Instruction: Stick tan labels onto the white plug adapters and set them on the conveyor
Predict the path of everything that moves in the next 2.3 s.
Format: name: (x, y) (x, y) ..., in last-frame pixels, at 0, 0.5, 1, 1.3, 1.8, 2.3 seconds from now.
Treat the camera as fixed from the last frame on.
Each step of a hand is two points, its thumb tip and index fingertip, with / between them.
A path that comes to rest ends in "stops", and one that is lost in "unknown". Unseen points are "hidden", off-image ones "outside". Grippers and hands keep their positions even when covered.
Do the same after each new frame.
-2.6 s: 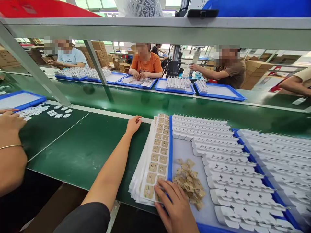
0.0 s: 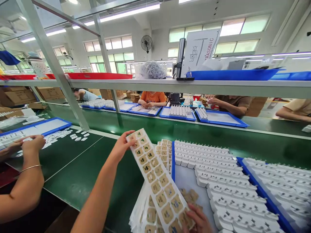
sheet of tan labels: (158, 181) (147, 206) (143, 206) (138, 203) (140, 207) (139, 208)
left hand: (136, 141)/(134, 133) (126, 180)/(124, 170) (183, 209)/(181, 207) (180, 198)/(176, 199) (180, 196)/(177, 200) (179, 194)/(180, 199)

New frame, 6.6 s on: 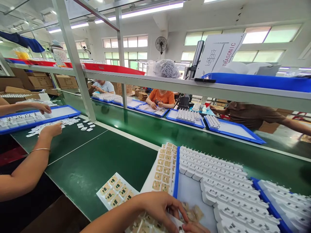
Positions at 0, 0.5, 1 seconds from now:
sheet of tan labels: (136, 214) (136, 214) (141, 219)
left hand: outside/(188, 223) outside/(187, 225) (179, 212)/(184, 205)

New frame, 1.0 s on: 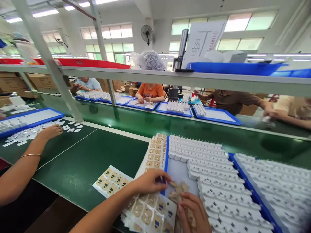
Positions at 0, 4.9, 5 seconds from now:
left hand: (168, 190)/(172, 184) (176, 197)/(177, 182) (175, 198)/(178, 182)

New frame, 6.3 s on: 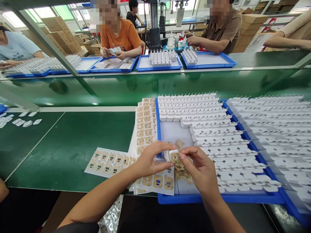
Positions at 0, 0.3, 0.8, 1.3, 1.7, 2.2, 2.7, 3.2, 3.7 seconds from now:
white plug adapter: (173, 155) (172, 156) (172, 156) (172, 156) (172, 156) (171, 157) (175, 159) (173, 162) (173, 162)
left hand: (173, 166)/(176, 149) (173, 166)/(176, 150) (173, 164)/(177, 150) (174, 164)/(178, 151) (173, 164)/(177, 153) (172, 164)/(172, 152) (173, 165)/(174, 160) stops
right hand: (181, 155)/(181, 155) (181, 154)/(180, 155) (178, 154)/(180, 154) (178, 153)/(180, 154) (176, 155)/(179, 149) (177, 156)/(171, 146) (175, 158)/(173, 157) (178, 157)/(172, 156) (178, 158)/(171, 157)

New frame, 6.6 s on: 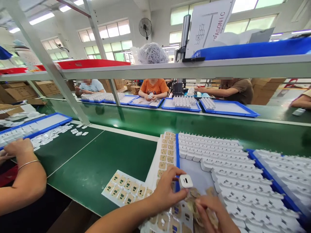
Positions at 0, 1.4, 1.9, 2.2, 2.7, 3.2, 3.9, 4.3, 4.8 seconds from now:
sheet of tan labels: (144, 201) hidden hidden hidden (158, 194) (150, 191) (150, 198) (147, 185) (143, 185)
white plug adapter: (185, 182) (134, 141) (108, 141) (109, 142) (108, 144) stops
tan label: hidden hidden hidden hidden (197, 201) (187, 199) (188, 204) (197, 196) (188, 204)
left hand: (185, 191)/(185, 176) (135, 143)/(131, 137) (109, 145)/(106, 142) (117, 142)/(113, 137) (184, 197)/(186, 191) (177, 194)/(177, 186) (180, 201)/(181, 187) (178, 190)/(181, 175) (209, 170)/(207, 159)

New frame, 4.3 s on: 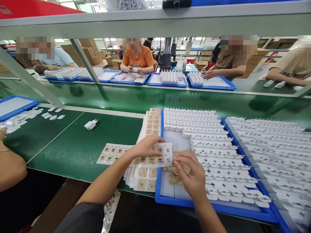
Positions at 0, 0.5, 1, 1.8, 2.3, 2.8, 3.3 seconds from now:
white plug adapter: hidden (187, 132) (174, 140) (170, 155) (171, 157) stops
tan label: (175, 157) (167, 163) (169, 166) (177, 162) (176, 159) stops
left hand: (162, 155)/(165, 144) (190, 137)/(189, 129) (174, 141)/(171, 135) (169, 162)/(171, 148) (171, 164)/(173, 152) stops
right hand: (177, 160)/(174, 160) (174, 163)/(170, 164) (176, 164)/(174, 165) (179, 160)/(177, 160) (181, 156)/(181, 155) stops

